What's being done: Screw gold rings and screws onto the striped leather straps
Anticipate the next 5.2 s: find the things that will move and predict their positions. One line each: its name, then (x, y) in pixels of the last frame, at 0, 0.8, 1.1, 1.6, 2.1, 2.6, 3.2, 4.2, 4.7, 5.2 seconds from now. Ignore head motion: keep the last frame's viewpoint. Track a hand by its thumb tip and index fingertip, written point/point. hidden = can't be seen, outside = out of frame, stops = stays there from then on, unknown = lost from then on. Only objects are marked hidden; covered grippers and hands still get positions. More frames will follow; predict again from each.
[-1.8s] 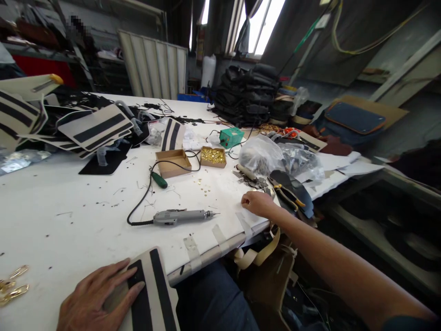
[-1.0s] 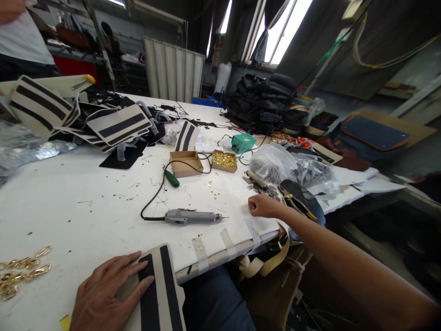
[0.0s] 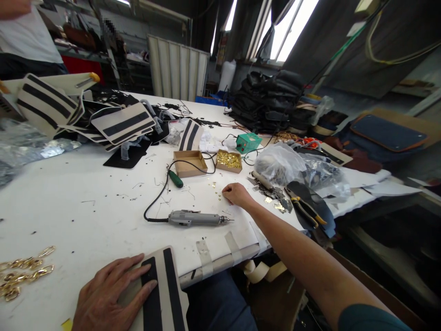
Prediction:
beige panel with black leather stripes: (160, 300) (160, 300) (159, 303) outside outside outside outside outside outside outside
gray electric screwdriver: (197, 219) (197, 219) (197, 219) (197, 219) (197, 219) (197, 219) (197, 219) (194, 219) (188, 208) (160, 233)
small gold screw with washer: hidden hidden hidden hidden (217, 197) (141, 272) stops
right hand: (226, 195)/(223, 196) (225, 194)/(226, 199) (224, 197)/(226, 195) (222, 193)/(226, 198) (216, 197)/(218, 200) (143, 271)/(145, 276) (145, 272)/(146, 276) (183, 231)/(184, 218) (179, 219)/(167, 224) (96, 276)/(123, 273)

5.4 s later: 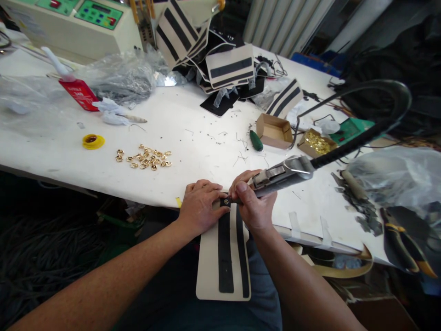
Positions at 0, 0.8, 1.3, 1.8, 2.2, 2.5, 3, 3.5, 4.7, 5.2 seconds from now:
beige panel with black leather stripes: (224, 248) (226, 248) (228, 249) (226, 249) (226, 249) (236, 249) (232, 252) (231, 263) (146, 272) (154, 249)
gray electric screwdriver: (277, 177) (271, 178) (276, 178) (266, 180) (271, 175) (251, 164) (250, 176) (254, 179) stops
small gold screw with washer: (226, 201) (227, 202) (228, 202) (230, 202) (231, 202) hidden hidden hidden (107, 317) (147, 281)
left hand: (228, 207)/(228, 197) (228, 206)/(227, 198) (231, 207)/(229, 198) (232, 206)/(228, 200) (232, 208)/(230, 196) (232, 210)/(225, 189) (230, 215)/(225, 208) (218, 261)/(222, 269) (155, 240)/(159, 215) (151, 231)/(160, 221)
right hand: (237, 181)/(239, 190) (231, 183)/(236, 191) (237, 183)/(242, 190) (233, 186)/(240, 193) (253, 181)/(249, 196) (253, 172)/(257, 167) (260, 182)/(264, 172) (245, 265)/(235, 264) (143, 224)/(154, 225) (171, 166)/(170, 161)

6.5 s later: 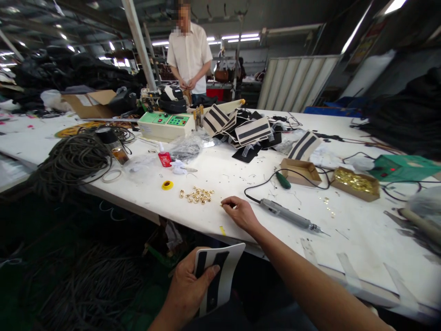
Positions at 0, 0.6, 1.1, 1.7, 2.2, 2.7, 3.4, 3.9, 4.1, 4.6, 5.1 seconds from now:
beige panel with black leather stripes: (218, 274) (272, 311) (289, 323) (297, 328) outside outside (298, 329) (285, 296) (263, 291) (252, 270) (248, 273)
gold ring fitting: (222, 204) (277, 289) (289, 295) (306, 305) hidden hidden (299, 310) hidden hidden hidden hidden
small gold screw with washer: (212, 302) hidden hidden hidden hidden hidden hidden hidden (258, 322) (251, 296) (245, 292)
left hand: (216, 264)/(216, 259) (246, 296)/(262, 292) (262, 306)/(281, 300) (265, 310)/(282, 303) (267, 317)/(287, 307) (267, 318)/(289, 307) (278, 318)/(299, 306) (274, 294)/(285, 293) (267, 273)/(271, 270) (253, 236)/(250, 216) (253, 235)/(256, 227)
right hand: (226, 206)/(222, 206) (284, 287)/(277, 292) (308, 310)/(301, 318) (320, 309)/(314, 313) (321, 322)/(303, 313) (314, 318)/(302, 316) (316, 329)/(304, 310) (296, 300)/(287, 293) (282, 273)/(278, 272) (266, 235)/(262, 234) (263, 233)/(261, 234)

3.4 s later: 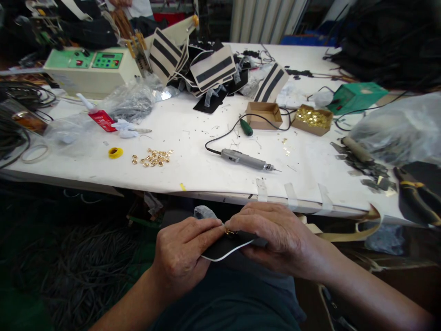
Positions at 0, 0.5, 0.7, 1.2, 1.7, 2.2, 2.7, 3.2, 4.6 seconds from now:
beige panel with black leather stripes: (225, 245) (224, 223) (211, 225) (208, 212) (205, 215) (205, 215) (216, 206) (218, 198) (206, 216)
small gold screw with washer: hidden hidden (203, 247) (206, 231) (202, 229) (203, 228) hidden hidden (205, 227)
left hand: (215, 241)/(229, 228) (217, 224)/(226, 221) (216, 210)/(221, 207) (210, 183)/(207, 166) (211, 183)/(214, 175) stops
right hand: (240, 240)/(227, 230) (231, 224)/(224, 221) (228, 207)/(225, 207) (222, 179)/(219, 179) (219, 179)/(219, 180) (219, 176)/(216, 174) (232, 174)/(233, 166) (304, 150)/(302, 148) (216, 176)/(217, 181)

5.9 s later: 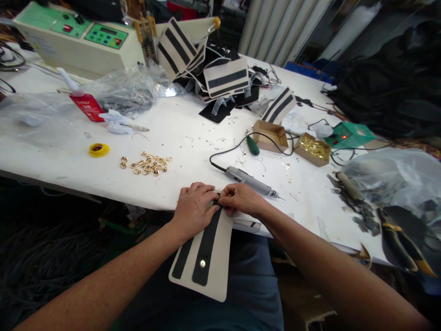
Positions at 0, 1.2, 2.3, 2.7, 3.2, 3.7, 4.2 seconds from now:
gray electric screwdriver: (250, 181) (272, 167) (252, 167) (252, 167) (251, 168) (250, 169) (254, 169)
right hand: (218, 203)/(222, 203) (257, 168)/(251, 166) (215, 177)/(220, 184) (215, 177)/(221, 185) (215, 177)/(220, 185) (213, 177)/(219, 186) (217, 177)/(222, 186)

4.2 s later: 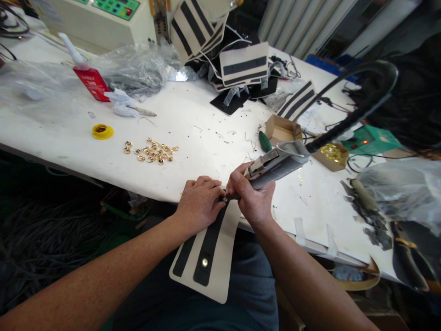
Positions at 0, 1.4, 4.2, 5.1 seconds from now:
beige panel with black leather stripes: (206, 250) (210, 252) (268, 292) outside
gray electric screwdriver: (274, 166) (269, 175) (268, 179) (268, 179)
left hand: (223, 202)/(223, 197) (227, 201)/(224, 196) (267, 303)/(263, 283) outside
right hand: (231, 172)/(235, 181) (229, 182)/(235, 186) (280, 311)/(272, 290) (318, 296)/(335, 302)

